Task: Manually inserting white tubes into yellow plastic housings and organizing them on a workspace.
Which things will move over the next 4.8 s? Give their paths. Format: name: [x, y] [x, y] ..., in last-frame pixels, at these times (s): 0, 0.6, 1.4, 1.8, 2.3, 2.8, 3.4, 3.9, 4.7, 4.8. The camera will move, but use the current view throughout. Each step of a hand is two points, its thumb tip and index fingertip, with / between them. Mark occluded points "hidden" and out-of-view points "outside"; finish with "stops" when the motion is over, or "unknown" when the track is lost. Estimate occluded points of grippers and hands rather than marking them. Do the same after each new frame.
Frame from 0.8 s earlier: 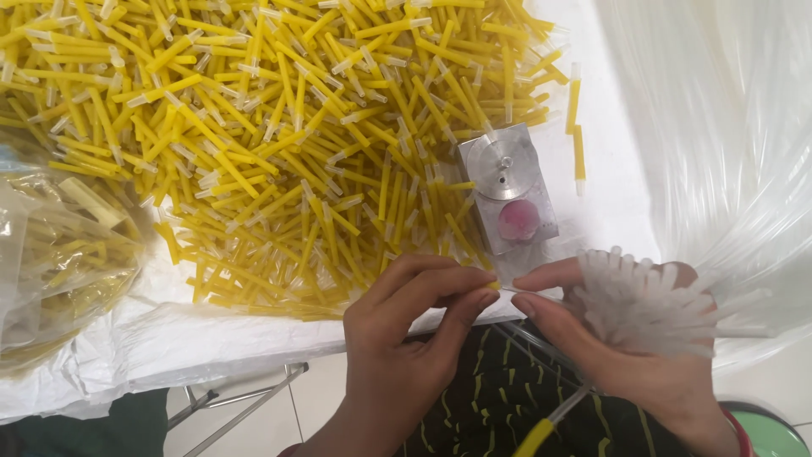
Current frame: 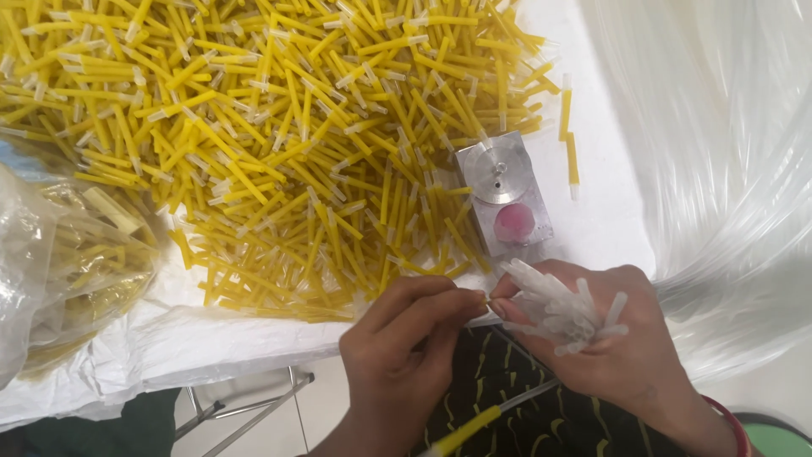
bundle of translucent white tubes: [561, 311] [559, 284] [518, 405] [695, 289] [678, 295] [586, 319] [581, 292] [550, 358] [663, 332] [638, 334]
left hand: [464, 310]/[467, 296] [471, 322]/[473, 304] [462, 402]/[470, 393] [460, 302]/[446, 279] [459, 311]/[467, 284] [473, 318]/[480, 302] [486, 332]/[488, 313] [491, 359]/[487, 337] [478, 309]/[475, 289] [483, 313]/[480, 294]
right hand: [497, 311]/[501, 300] [499, 321]/[493, 317] [493, 412]/[498, 263] [571, 299]/[576, 290] [560, 298]/[552, 279] [511, 315]/[508, 303] [515, 327]/[502, 329] [520, 376]/[515, 349] [547, 316]/[536, 291] [530, 322]/[523, 299]

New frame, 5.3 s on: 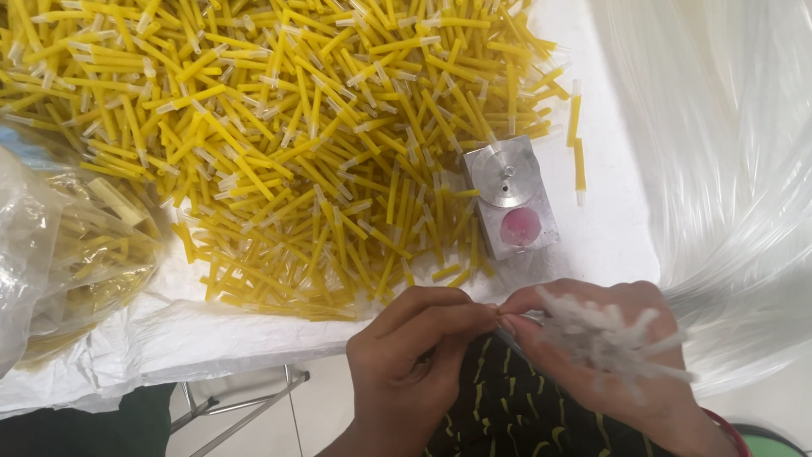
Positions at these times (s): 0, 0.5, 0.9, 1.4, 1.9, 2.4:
bundle of translucent white tubes: [603, 338] [571, 311] [538, 357] [666, 267] [661, 343] [581, 339]
left hand: [473, 320]/[479, 307] [469, 338]/[477, 324] [495, 372]/[501, 352] [419, 268]/[425, 251] [481, 309]/[475, 284] [476, 325]/[485, 301]
right hand: [509, 319]/[508, 308] [520, 322]/[510, 315] [515, 377]/[502, 261] [577, 272]/[582, 259] [558, 340]/[551, 306] [520, 336]/[514, 306]

